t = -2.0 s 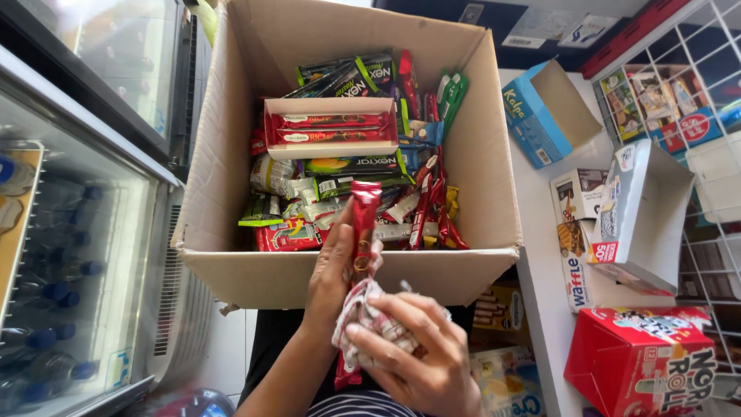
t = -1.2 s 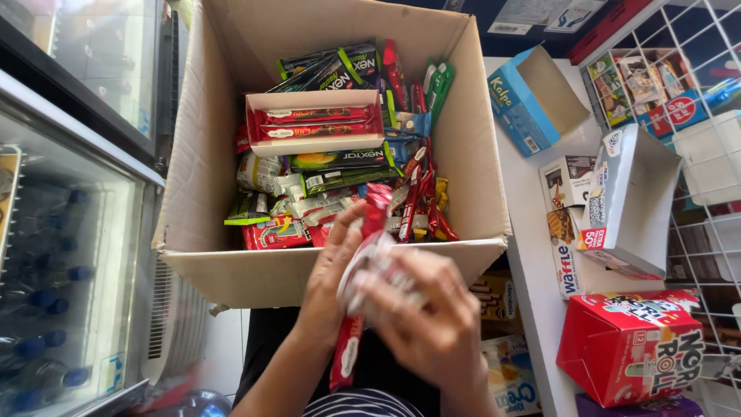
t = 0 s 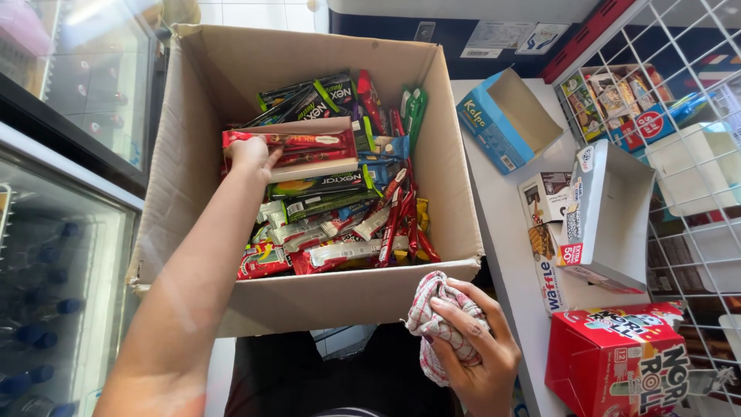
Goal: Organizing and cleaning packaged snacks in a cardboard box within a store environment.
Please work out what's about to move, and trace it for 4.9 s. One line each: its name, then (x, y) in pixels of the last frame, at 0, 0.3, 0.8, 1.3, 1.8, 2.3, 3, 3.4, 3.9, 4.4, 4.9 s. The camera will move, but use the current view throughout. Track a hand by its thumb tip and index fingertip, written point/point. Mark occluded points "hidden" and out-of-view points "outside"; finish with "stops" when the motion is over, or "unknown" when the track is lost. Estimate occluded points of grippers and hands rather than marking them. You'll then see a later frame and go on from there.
red and white checked cloth: (441, 324) (441, 326) (485, 347) (485, 358) (388, 326) (379, 291) (380, 304) (391, 324) (359, 365) (439, 287) (408, 344)
red Chocolatos wafer stick: (287, 140) (296, 145) (294, 156) (294, 156) (294, 156) (294, 156) (294, 156) (294, 156) (294, 156) (294, 156) hidden
red Chocolatos wafer stick: (390, 229) (390, 229) (390, 229) (380, 240) (368, 252) (365, 286) (363, 298) (372, 301) (367, 294) (371, 327) (315, 149)
left hand: (262, 139)/(249, 133) (283, 134)/(286, 137) (377, 191)/(375, 189) (392, 218)/(390, 200) (368, 244)/(379, 197) (350, 279)/(373, 240) (357, 293)/(365, 254) (364, 286)/(383, 256) (362, 282)/(373, 246) (374, 303)/(393, 274) (311, 167)/(311, 140)
right hand: (430, 333)/(440, 302) (430, 333)/(441, 302) (480, 347)/(497, 317) (478, 358)/(496, 330) (389, 344)/(403, 313) (364, 314)/(371, 287) (363, 329)/(368, 300) (374, 336)/(378, 319) (351, 381)/(349, 362) (419, 295)/(428, 272) (396, 367)/(403, 348)

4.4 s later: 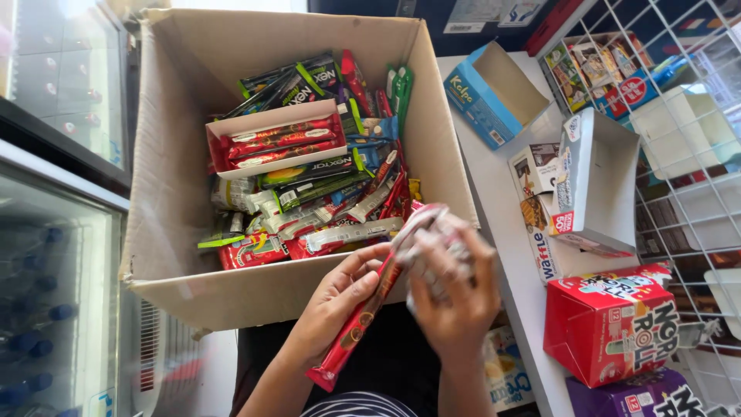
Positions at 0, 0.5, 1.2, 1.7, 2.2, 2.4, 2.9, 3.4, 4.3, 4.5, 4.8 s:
red and white checked cloth: (438, 253) (411, 310) (430, 302) (478, 292) (499, 308) (497, 303) (485, 291) (391, 187) (390, 245) (353, 334) (391, 242)
red Chocolatos wafer stick: (373, 299) (304, 124) (290, 118) (278, 123) (278, 123) (278, 123) (278, 123) hidden hidden hidden hidden
red Chocolatos wafer stick: hidden hidden hidden (407, 202) (403, 206) (404, 204) (426, 150) (327, 256) (352, 277) (319, 257) (354, 273)
left hand: (374, 275)/(390, 247) (301, 143)/(299, 116) (294, 121)/(296, 112) (376, 163)/(379, 162) (398, 185)/(397, 180) (399, 185)/(400, 172) (431, 136)/(413, 112) (308, 207)/(322, 178) (339, 238)/(347, 209) (302, 220)/(304, 185) (347, 243)/(360, 211)
right hand: (418, 263)/(426, 237) (399, 334)/(406, 313) (413, 321)/(426, 296) (463, 306)/(476, 282) (486, 314)/(503, 293) (483, 312)/(502, 289) (476, 298)/(494, 274) (377, 217)/(375, 181) (374, 269)/(371, 245) (341, 357)/(334, 342) (372, 272)/(361, 255)

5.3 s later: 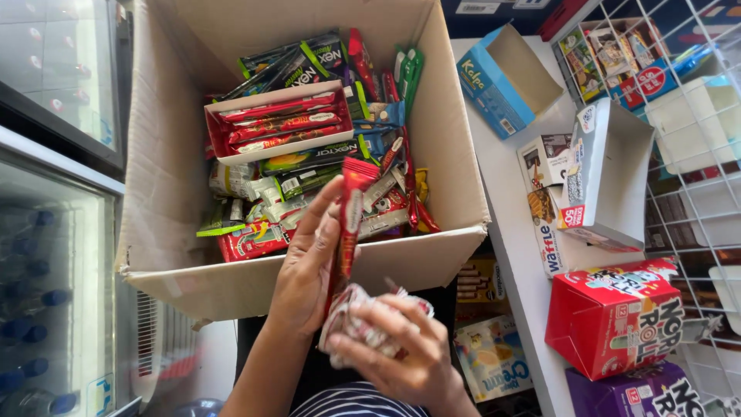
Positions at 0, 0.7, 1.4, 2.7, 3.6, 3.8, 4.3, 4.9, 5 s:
red and white checked cloth: (366, 324) (364, 334) (368, 348) (354, 316) (367, 341) (402, 257) (378, 336) (355, 333) (359, 356)
red Chocolatos wafer stick: (345, 249) (325, 241) (333, 253) (334, 259) (352, 260) (366, 288) (362, 271) (350, 255) (340, 255)
left hand: (329, 222)/(335, 182) (304, 213)/(306, 168) (312, 212)/(324, 179) (320, 218)/(324, 185) (339, 221)/(355, 207) (363, 238)/(377, 225) (356, 235)/(361, 215) (334, 221)/(348, 206) (326, 220)/(339, 201)
right hand: (347, 347)/(335, 338) (344, 367)/(329, 360) (356, 384)/(338, 371) (347, 344)/(337, 326) (349, 371)/(338, 363) (381, 289)/(379, 268) (360, 354)/(351, 342) (343, 357)/(337, 342) (343, 390)/(331, 377)

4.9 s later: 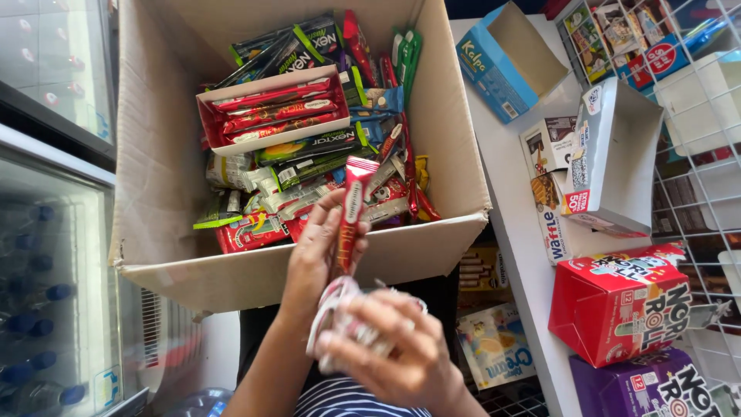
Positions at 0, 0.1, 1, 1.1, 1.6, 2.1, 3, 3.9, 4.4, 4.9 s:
red and white checked cloth: (351, 322) (356, 345) (451, 311) (464, 312) (470, 301) (462, 287) (495, 294) (350, 345) (342, 329) (348, 286)
red Chocolatos wafer stick: (346, 243) (336, 244) (284, 83) (269, 92) (279, 100) hidden hidden hidden hidden hidden
red Chocolatos wafer stick: hidden hidden (413, 170) (413, 170) (413, 170) (413, 170) (432, 172) (291, 279) (299, 267) (292, 284)
left hand: (330, 210)/(344, 193) (322, 208)/(334, 189) (302, 90)/(292, 67) (302, 81)/(299, 65) (314, 115)/(311, 103) (334, 100)/(347, 91) (438, 186)/(439, 172) (269, 224)/(283, 167) (267, 221)/(294, 173) (245, 226)/(285, 171)
right hand: (340, 346)/(333, 331) (341, 378)/(327, 366) (436, 333)/(444, 303) (448, 333)/(456, 305) (454, 319)/(461, 293) (446, 305)/(453, 277) (480, 305)/(490, 277) (341, 388)/(317, 376) (331, 363)/(308, 359) (333, 324)/(322, 301)

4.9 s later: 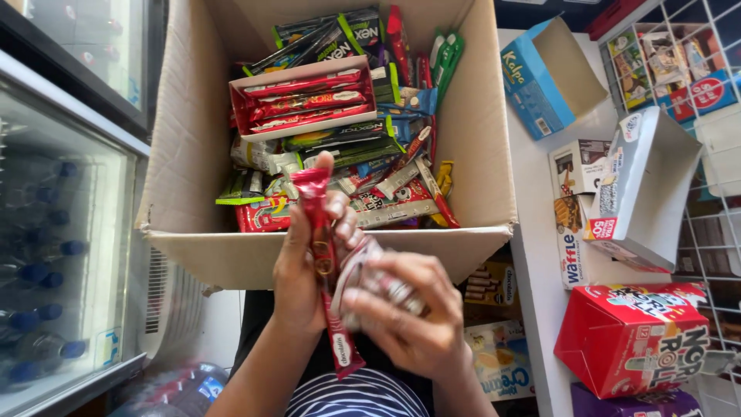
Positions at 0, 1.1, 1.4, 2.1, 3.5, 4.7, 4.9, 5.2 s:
red and white checked cloth: (376, 281) (365, 326) (423, 240) (391, 246) (382, 253) (379, 290) (385, 255) (356, 306)
red Chocolatos wafer stick: (328, 272) (330, 255) (365, 287) (349, 287) (327, 301) (334, 296) (353, 250) (312, 264)
left hand: (289, 210)/(329, 161) (307, 205)/(321, 165) (368, 239)/(379, 216) (333, 219)/(350, 202) (334, 229)/(336, 214) (353, 227)/(356, 206) (353, 227)/(362, 208) (257, 271)/(330, 231)
right hand: (356, 317)/(352, 293) (347, 356)/(338, 340) (395, 261)/(407, 237) (368, 269)/(372, 250) (361, 276)/(359, 253) (363, 305)/(359, 294) (369, 274)/(368, 252) (338, 330)/(335, 312)

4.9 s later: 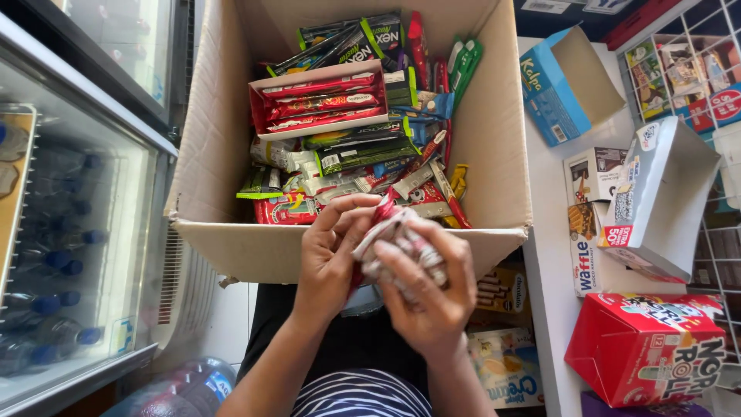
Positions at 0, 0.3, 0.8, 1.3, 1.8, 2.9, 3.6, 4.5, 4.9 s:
red and white checked cloth: (399, 249) (369, 298) (418, 175) (410, 143) (441, 166) (442, 137) (587, 297) (527, 296) (528, 306)
red Chocolatos wafer stick: (368, 243) (331, 253) (277, 83) (270, 105) (351, 95) hidden hidden hidden hidden
small open white and red display carton: (318, 100) (318, 100) (318, 100) (322, 96) (355, 110) (373, 106) (596, 189) (557, 198) (557, 198)
left hand: (369, 222)/(378, 204) (278, 257)/(347, 224) (149, 19)/(201, 48) (137, 91)/(182, 89) (302, 63)/(290, 56) (333, 90)/(327, 74) (294, 164)/(291, 142) (430, 152)/(431, 146) (431, 143)/(433, 138)
right hand: (382, 268)/(384, 245) (350, 322)/(349, 303) (402, 198)/(401, 137) (383, 132)/(389, 115) (419, 146)/(422, 124) (433, 126)/(439, 117) (626, 265)/(635, 264) (557, 269)/(559, 256) (555, 279)/(560, 266)

